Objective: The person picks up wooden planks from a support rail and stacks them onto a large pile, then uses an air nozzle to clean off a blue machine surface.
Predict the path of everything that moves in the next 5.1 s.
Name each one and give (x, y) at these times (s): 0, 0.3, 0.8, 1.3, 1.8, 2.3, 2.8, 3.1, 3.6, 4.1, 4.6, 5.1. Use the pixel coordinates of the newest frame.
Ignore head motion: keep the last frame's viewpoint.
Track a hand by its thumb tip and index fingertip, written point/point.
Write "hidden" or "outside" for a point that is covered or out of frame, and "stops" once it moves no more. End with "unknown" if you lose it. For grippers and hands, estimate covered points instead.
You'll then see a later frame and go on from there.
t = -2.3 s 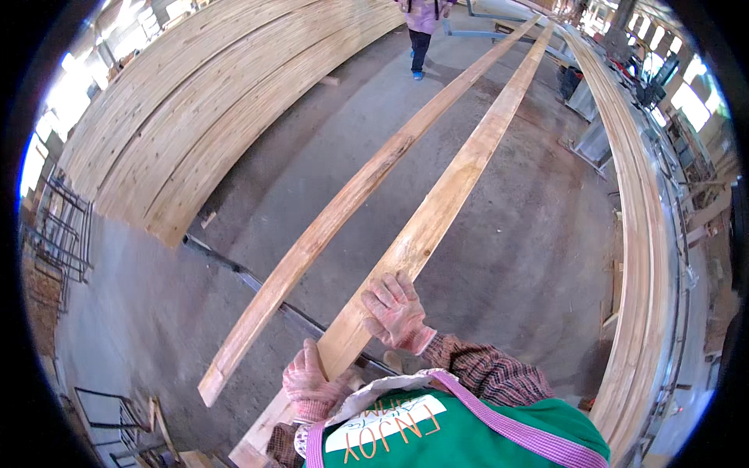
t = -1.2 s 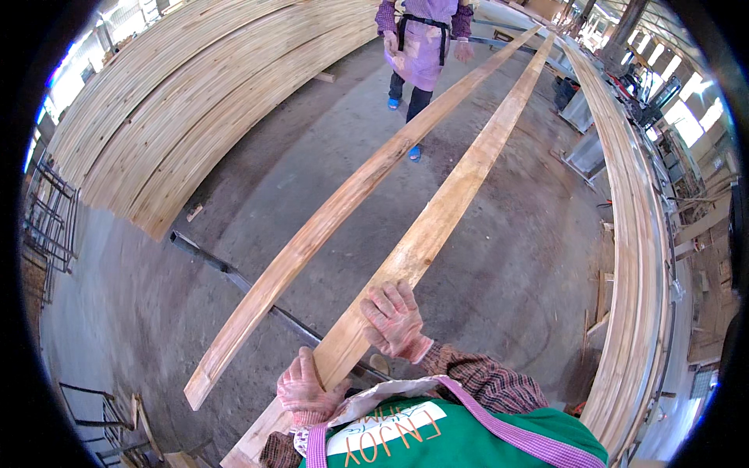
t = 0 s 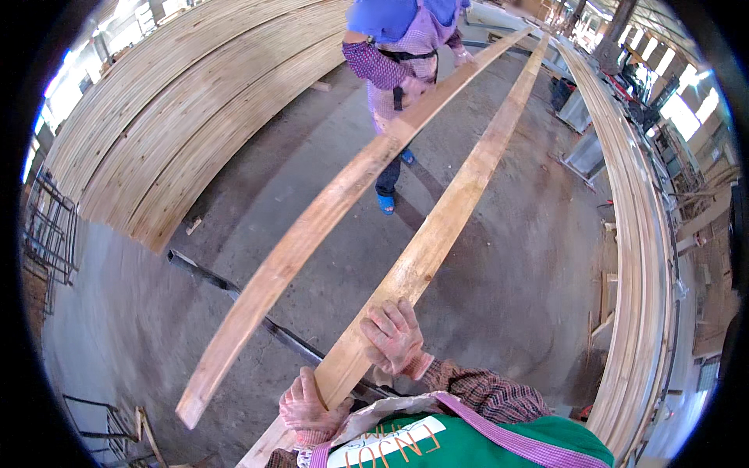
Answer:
long wooden plank bundle: (451, 214) (468, 195) (486, 168) (479, 177) (454, 225) (425, 252) (414, 267) (426, 247) (457, 197) (468, 190) (419, 263) (418, 263)
left hand: (351, 401)/(310, 375) (341, 393)/(304, 362) (332, 395)/(298, 364) (338, 399)/(305, 371) (352, 393)/(319, 377) (351, 402)/(308, 369) (351, 402)/(309, 368) (350, 400)/(312, 372) (347, 398)/(309, 371) (337, 397)/(303, 364) (350, 402)/(308, 367) (351, 402)/(309, 366)

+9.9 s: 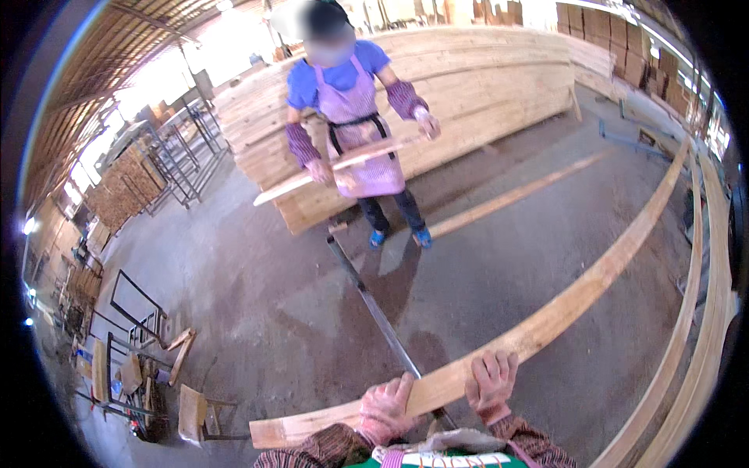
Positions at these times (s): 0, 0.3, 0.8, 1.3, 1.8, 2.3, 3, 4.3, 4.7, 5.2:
long wooden plank bundle: (550, 321) (564, 315) (579, 300) (561, 313) (552, 319) (546, 321) (545, 323) (542, 324) (525, 338) (523, 339)

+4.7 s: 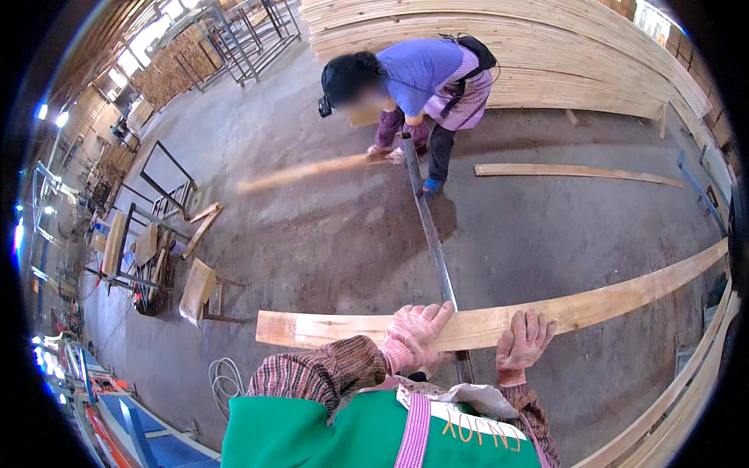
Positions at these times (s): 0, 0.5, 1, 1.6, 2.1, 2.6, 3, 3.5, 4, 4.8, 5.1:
long wooden plank bundle: (568, 312) (565, 312) (567, 312) (567, 313) (570, 311) (581, 306) (564, 314) (518, 322) (514, 322) stops

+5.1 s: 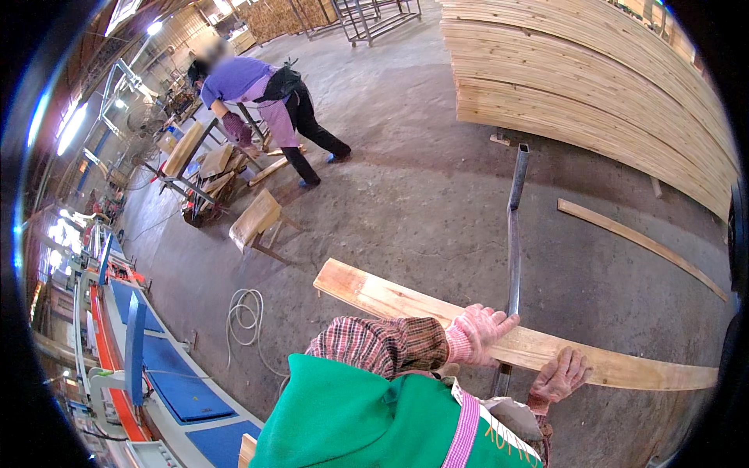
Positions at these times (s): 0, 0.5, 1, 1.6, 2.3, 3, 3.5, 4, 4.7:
long wooden plank bundle: (556, 355) (554, 355) (555, 355) (553, 356) (637, 377) (659, 387) (617, 373) (573, 361) (501, 345)
left hand: (496, 365)/(511, 316) (498, 366)/(512, 315) (495, 364)/(510, 316) (494, 364)/(511, 316) (487, 362)/(503, 320) (491, 358)/(509, 314) (468, 340)/(485, 310) (370, 290)/(388, 282) (366, 272)/(370, 273)
right hand: (553, 361)/(569, 351) (551, 363)/(570, 351) (550, 362)/(569, 350) (551, 362)/(568, 351) (534, 358)/(554, 347) (543, 360)/(559, 351) (477, 420)/(494, 425) outside (279, 455)/outside

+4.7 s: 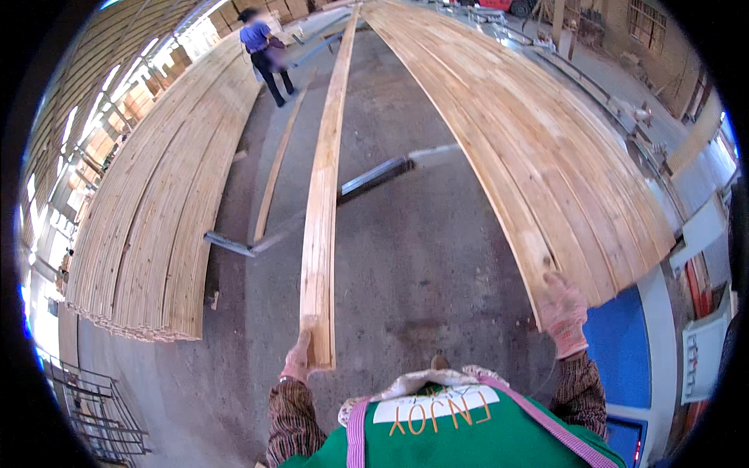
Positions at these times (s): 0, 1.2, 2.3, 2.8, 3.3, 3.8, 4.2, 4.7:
long wooden plank bundle: (321, 199) (444, 171) (480, 177) (503, 189) (492, 181) (491, 176) (499, 175) (498, 175)
long wooden plank: (486, 170) (498, 180) (501, 185) (508, 193) (500, 181) (502, 176) (509, 177) (510, 174)
long wooden plank: hidden (517, 180) (517, 180) (517, 180) (516, 177) (531, 171) (528, 168) (514, 172)
left hand: (306, 328)/(315, 336) (481, 307)/(485, 311) (534, 303)/(516, 311) (554, 294)/(523, 282) (548, 294)/(516, 282) (553, 297)/(515, 289) (557, 296)/(519, 286) (562, 293)/(510, 281)
right hand: (538, 296)/(546, 277) (560, 313)/(544, 308) (525, 317)/(539, 286) (534, 340)/(558, 308) (561, 292)/(559, 284) (590, 294)/(568, 292) (601, 281)/(590, 280) (573, 301)/(566, 294)

